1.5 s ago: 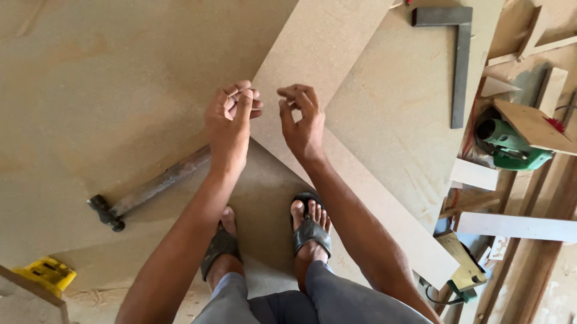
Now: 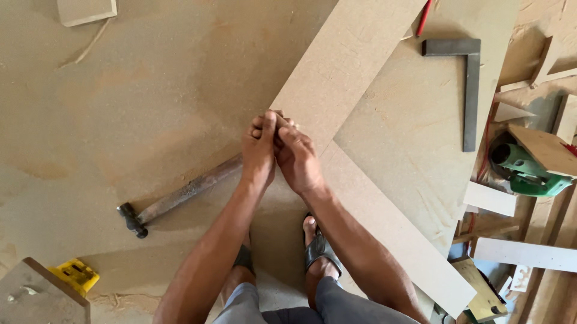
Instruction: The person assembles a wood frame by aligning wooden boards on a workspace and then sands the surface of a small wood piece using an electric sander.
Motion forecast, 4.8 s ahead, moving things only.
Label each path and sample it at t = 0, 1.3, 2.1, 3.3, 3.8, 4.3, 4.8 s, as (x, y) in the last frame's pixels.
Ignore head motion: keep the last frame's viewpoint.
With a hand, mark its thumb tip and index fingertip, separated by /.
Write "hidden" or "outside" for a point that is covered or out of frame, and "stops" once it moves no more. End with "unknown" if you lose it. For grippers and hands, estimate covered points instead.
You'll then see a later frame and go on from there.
left hand: (271, 115)/(281, 118) (266, 107)/(274, 115) (228, 82)/(232, 96) (250, 86)/(253, 83) (270, 101)/(278, 102) (262, 103)/(274, 118) (270, 105)/(279, 117)
right hand: (283, 131)/(268, 114) (271, 137)/(262, 114) (279, 106)/(270, 108) (274, 104)/(275, 89) (291, 113)/(270, 98) (282, 128)/(263, 113) (307, 118)/(271, 113)

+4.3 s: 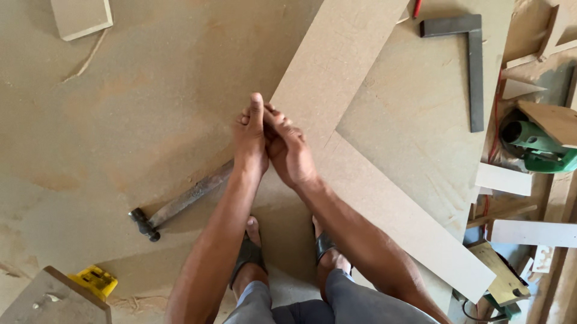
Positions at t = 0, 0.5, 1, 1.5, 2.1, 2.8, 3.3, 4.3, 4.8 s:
left hand: (257, 98)/(270, 112) (265, 99)/(275, 110) (291, 108)/(289, 108) (291, 113)/(293, 101) (265, 96)/(278, 88) (284, 109)/(281, 108) (282, 105)/(274, 114) (243, 99)/(235, 83) (258, 104)/(270, 111)
right hand: (279, 121)/(259, 108) (302, 108)/(267, 107) (327, 104)/(269, 105) (339, 100)/(275, 98) (336, 95)/(275, 97) (328, 93)/(270, 118) (317, 98)/(271, 124) (288, 113)/(277, 113) (277, 121)/(260, 138)

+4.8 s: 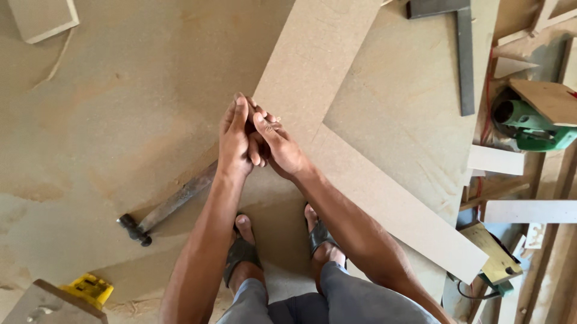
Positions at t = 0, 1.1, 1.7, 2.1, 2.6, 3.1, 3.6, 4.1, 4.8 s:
ball-peen hammer: (176, 200) (176, 200) (176, 200) (161, 207) (274, 55) (443, 80) (443, 85) stops
L-shaped wooden frame: (302, 83) (302, 83) (302, 83) (302, 83) (302, 83) (302, 83) (291, 83) (239, 24) (143, 108)
left hand: (239, 99)/(253, 106) (228, 92)/(249, 119) (240, 106)/(240, 120) (185, 116)/(179, 98) (200, 103)/(196, 98) (226, 110)/(226, 113) (215, 120)/(218, 124) (268, 112)/(219, 69) (120, 130)/(98, 122)
right hand: (260, 117)/(244, 136) (262, 113)/(236, 105) (280, 98)/(240, 108) (210, 186)/(203, 162) (299, 110)/(304, 103) (424, 107)/(447, 92) (330, 46)/(333, 41) outside (230, 146)/(214, 103)

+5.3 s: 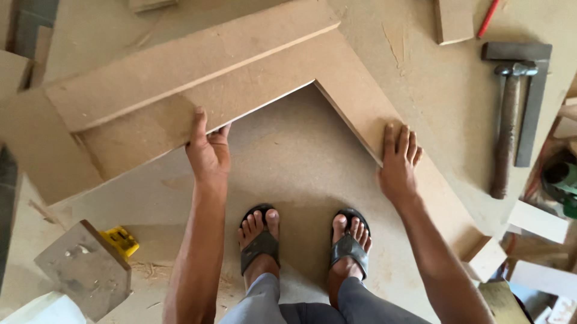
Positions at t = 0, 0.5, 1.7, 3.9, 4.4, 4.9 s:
L-shaped wooden frame: (279, 67) (292, 80) (281, 104) stops
narrow wooden strip: (454, 20) (454, 20) hidden (417, 82) (207, 144) (215, 142)
left hand: (200, 112)/(191, 102) (198, 129)/(208, 128) (325, 165)/(326, 157) (259, 161)/(262, 158) (213, 182)/(213, 179) (238, 165)/(210, 140)
right hand: (375, 164)/(391, 126) (365, 182)/(400, 146) (442, 283)/(469, 280) (415, 108)/(419, 76) (286, 153)/(266, 133) (274, 156)/(261, 142)

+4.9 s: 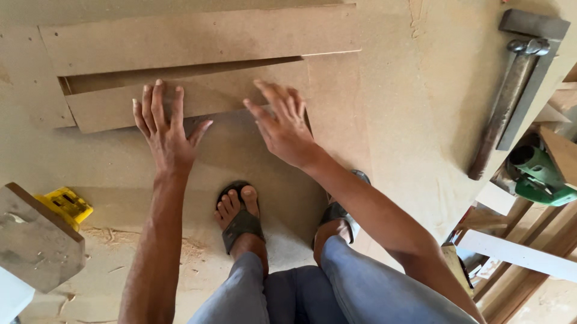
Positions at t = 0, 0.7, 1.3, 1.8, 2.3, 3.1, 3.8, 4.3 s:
left hand: (214, 122)/(178, 87) (208, 115)/(173, 78) (210, 118)/(171, 78) (209, 116)/(171, 78) (209, 114)/(172, 78) (208, 116)/(169, 80) (211, 114)/(170, 77) (129, 105)/(85, 128)
right hand: (259, 116)/(246, 98) (296, 107)/(303, 82) (295, 107)/(303, 81) (296, 107)/(301, 84) stops

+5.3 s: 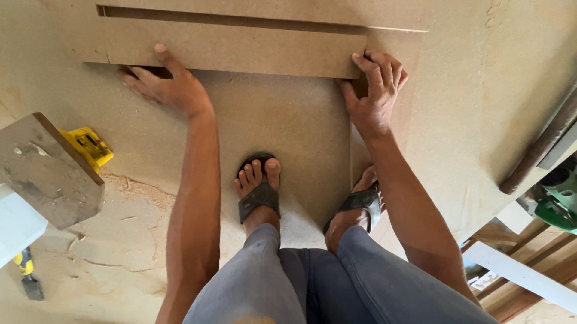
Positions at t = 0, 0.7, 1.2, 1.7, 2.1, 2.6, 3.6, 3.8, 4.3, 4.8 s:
left hand: (162, 50)/(123, 63) (198, 67)/(138, 43) (156, 68)/(149, 27) (150, 66)/(149, 30) (147, 66)/(147, 31) (140, 69)/(133, 32) (172, 61)/(103, 64) (158, 51)/(116, 65) (157, 50)/(122, 63) (161, 49)/(119, 69)

